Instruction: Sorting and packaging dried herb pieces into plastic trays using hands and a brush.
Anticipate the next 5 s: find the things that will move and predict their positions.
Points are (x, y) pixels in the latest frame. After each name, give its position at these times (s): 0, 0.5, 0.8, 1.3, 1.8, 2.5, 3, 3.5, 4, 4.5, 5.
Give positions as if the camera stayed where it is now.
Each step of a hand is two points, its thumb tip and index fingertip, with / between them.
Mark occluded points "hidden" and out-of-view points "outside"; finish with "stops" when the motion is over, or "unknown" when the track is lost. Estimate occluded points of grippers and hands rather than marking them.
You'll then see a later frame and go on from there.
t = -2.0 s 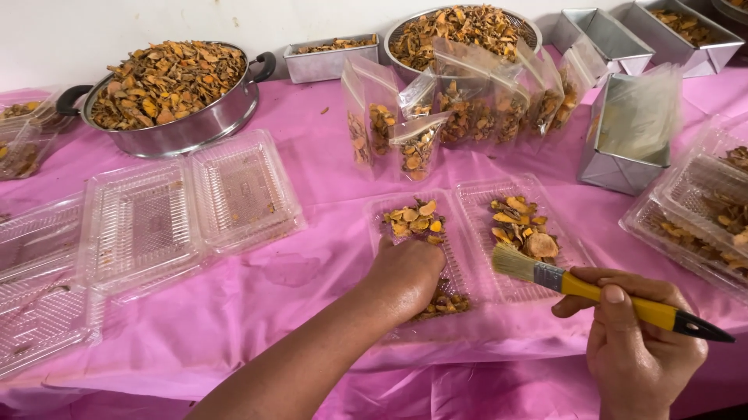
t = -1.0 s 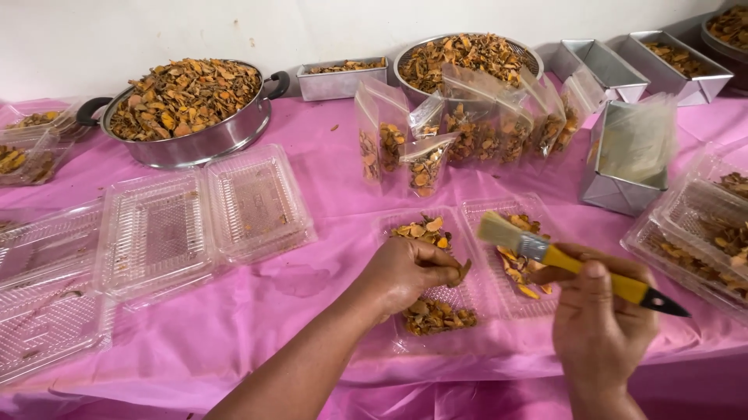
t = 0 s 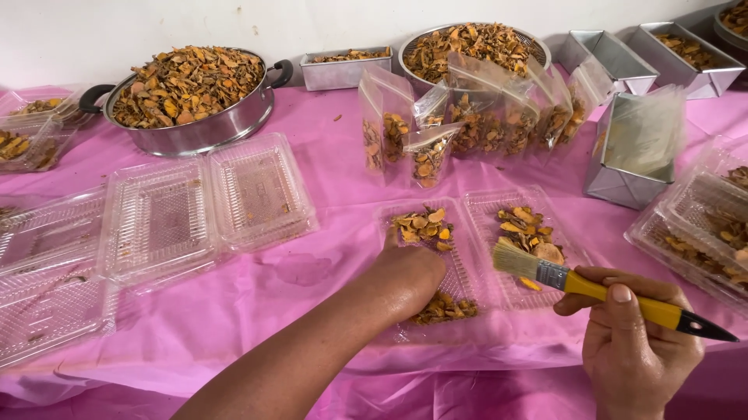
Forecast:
yellow-handled paintbrush: (604, 292) (584, 299) (540, 308) (547, 287) (552, 276) (550, 265) (554, 266) (583, 272) (601, 269) (587, 276) (547, 265)
dried herb slice: hidden (436, 273) (441, 264) (445, 253) (449, 241) (444, 237) (421, 213) hidden hidden hidden hidden
left hand: (412, 281)/(422, 299) (411, 271)/(447, 257) (442, 267)/(451, 251) (445, 258)/(450, 240) (451, 247)/(450, 223) (438, 244)/(438, 220) (425, 219)/(425, 207) (410, 203)/(403, 151) (417, 217)/(440, 188) (415, 307)/(419, 318) (436, 271)/(443, 265)
right hand: (618, 287)/(608, 286) (594, 296)/(586, 292) (545, 297)/(526, 296) (557, 279)/(543, 280) (567, 270)/(554, 271) (563, 255)/(552, 258) (567, 252)/(553, 261) (595, 263)/(582, 269) (613, 258)/(604, 263) (600, 268)/(585, 272) (562, 266)/(550, 257)

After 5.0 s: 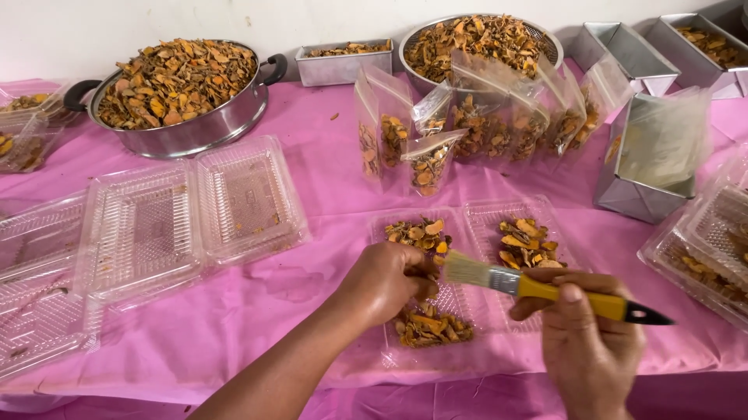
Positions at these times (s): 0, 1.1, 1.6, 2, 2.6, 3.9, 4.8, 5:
yellow-handled paintbrush: (552, 292) (552, 282) (535, 277) (584, 277) (598, 291) (545, 318) (546, 304) (535, 317)
dried herb piece: (436, 264) (438, 264) (431, 265) (418, 213) hidden hidden hidden hidden
left hand: (432, 289)/(440, 281) (419, 285)/(437, 229) (434, 278)/(437, 232) (394, 220)/(432, 189) (414, 299)/(419, 321) (446, 297)/(451, 287) (444, 284)/(444, 276) (442, 280)/(446, 272)
right hand: (568, 295)/(555, 284) (553, 279)/(546, 271) (536, 272)/(528, 267) (592, 270)/(583, 270) (604, 282)/(594, 280) (553, 316)/(541, 315) (543, 301)/(546, 303) (536, 312)/(535, 310)

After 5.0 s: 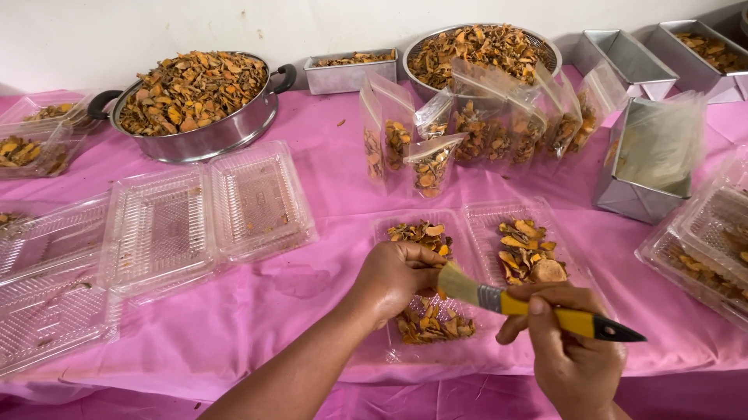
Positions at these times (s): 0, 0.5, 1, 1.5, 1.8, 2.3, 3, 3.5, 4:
yellow-handled paintbrush: (534, 308) (534, 302) (554, 306) (621, 311) (611, 313) (625, 318) (571, 314) (580, 300) (574, 286)
orange dried herb slice: (442, 288) (441, 264) (440, 241) hidden hidden hidden hidden hidden hidden
dried herb piece: hidden hidden hidden hidden hidden hidden (457, 287) (454, 285) (453, 271)
left hand: (446, 275)/(450, 268) (456, 296)/(463, 289) (439, 237)/(438, 224) (418, 230)/(435, 240) (410, 244)/(452, 222) (443, 336)/(444, 344) (458, 300)/(462, 295) (455, 295)/(459, 291) (449, 286)/(456, 275)
right hand: (535, 303)/(534, 301) (532, 298)/(533, 297) (553, 299)/(539, 292) (624, 296)/(609, 292) (613, 299)/(601, 297) (633, 306)/(627, 306) (581, 318)/(566, 308) (594, 301)/(586, 294) (578, 283)/(574, 278)

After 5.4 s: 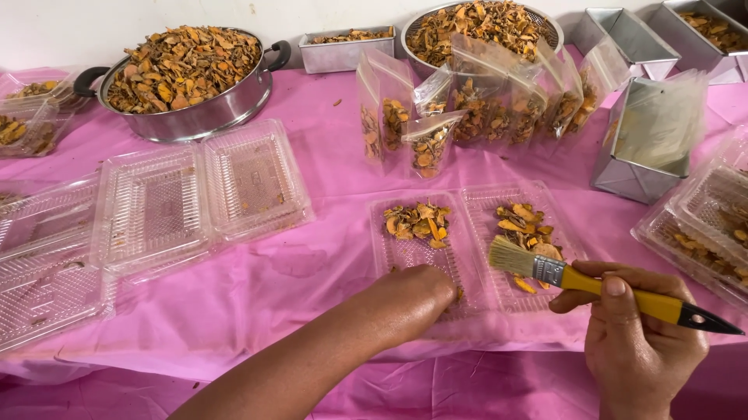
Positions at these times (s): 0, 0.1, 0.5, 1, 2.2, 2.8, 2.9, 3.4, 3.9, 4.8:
yellow-handled paintbrush: (604, 289) (602, 290) (601, 286) (600, 288) (543, 294) (557, 265) (575, 263) (567, 302) (586, 305) (618, 313)
dried herb piece: hidden hidden hidden hidden (439, 276) (445, 280) (453, 281) (446, 269) (402, 202) hidden
left hand: (431, 316)/(425, 324) (428, 318)/(418, 324) (443, 324)/(433, 331) (436, 315)/(434, 326) (443, 263)/(442, 255) (444, 270)/(447, 259) (451, 274)/(453, 261) (452, 283)/(455, 274) (395, 210)/(413, 198) (463, 301)/(463, 300)
right hand: (612, 282)/(610, 281) (610, 282)/(608, 281) (606, 279)/(599, 272) (607, 284)/(598, 276) (551, 292)/(539, 289) (566, 260)/(556, 253) (591, 259)/(583, 256) (578, 306)/(569, 298) (586, 296)/(573, 296) (618, 301)/(610, 306)

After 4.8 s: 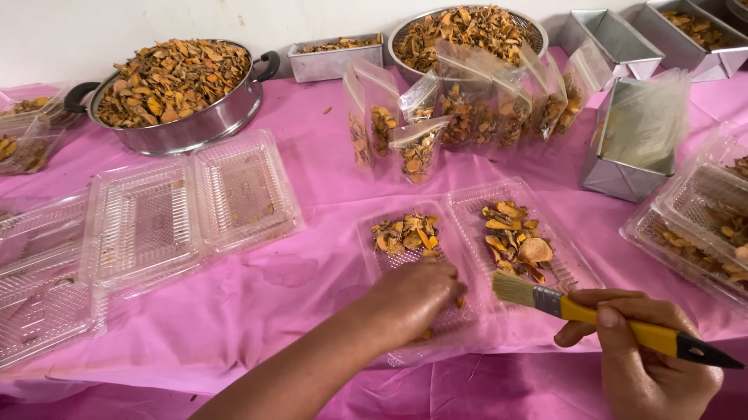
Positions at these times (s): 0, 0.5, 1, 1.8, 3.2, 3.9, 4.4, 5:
yellow-handled paintbrush: (604, 318) (600, 324) (595, 327) (540, 290) (575, 303) (574, 306) (524, 322) (528, 291)
small dried herb piece: (459, 301) hidden hidden (434, 266) hidden hidden hidden hidden
left hand: (454, 308)/(454, 307) (433, 319)/(432, 326) (412, 318)/(418, 325) (433, 276)/(437, 256) (411, 322)/(407, 330) (392, 309)/(423, 308) (423, 280)/(426, 255) (415, 284)/(421, 255)
right hand: (604, 306)/(596, 311) (602, 313)/(593, 315) (594, 315)/(587, 316) (544, 289)/(536, 278) (580, 299)/(576, 292) (578, 301)/(569, 295) (529, 318)/(518, 311) (529, 287)/(527, 284)

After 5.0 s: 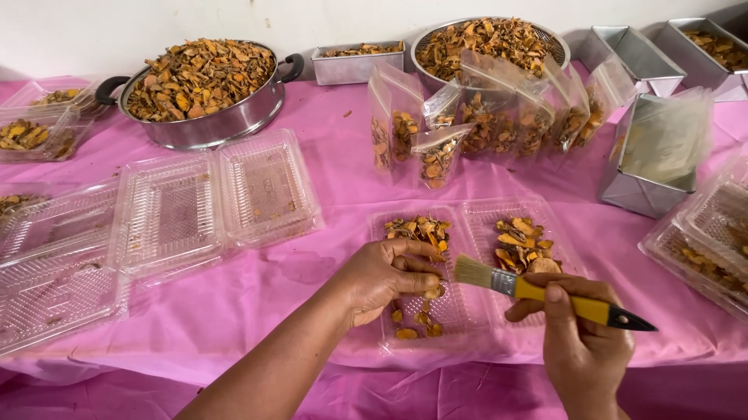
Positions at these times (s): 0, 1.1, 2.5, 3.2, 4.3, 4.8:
yellow-handled paintbrush: (549, 295) (530, 308) (494, 305) (496, 304) (545, 325) (552, 299)
left hand: (434, 283)/(440, 255) (383, 311)/(395, 322) (459, 340)/(436, 339) (449, 333)/(437, 342) (438, 272)/(445, 263) (439, 267)/(445, 259)
right hand: (551, 290)/(548, 288) (531, 308)/(530, 304) (471, 341)/(474, 324) (476, 338)/(477, 322) (563, 321)/(548, 312) (573, 295)/(554, 291)

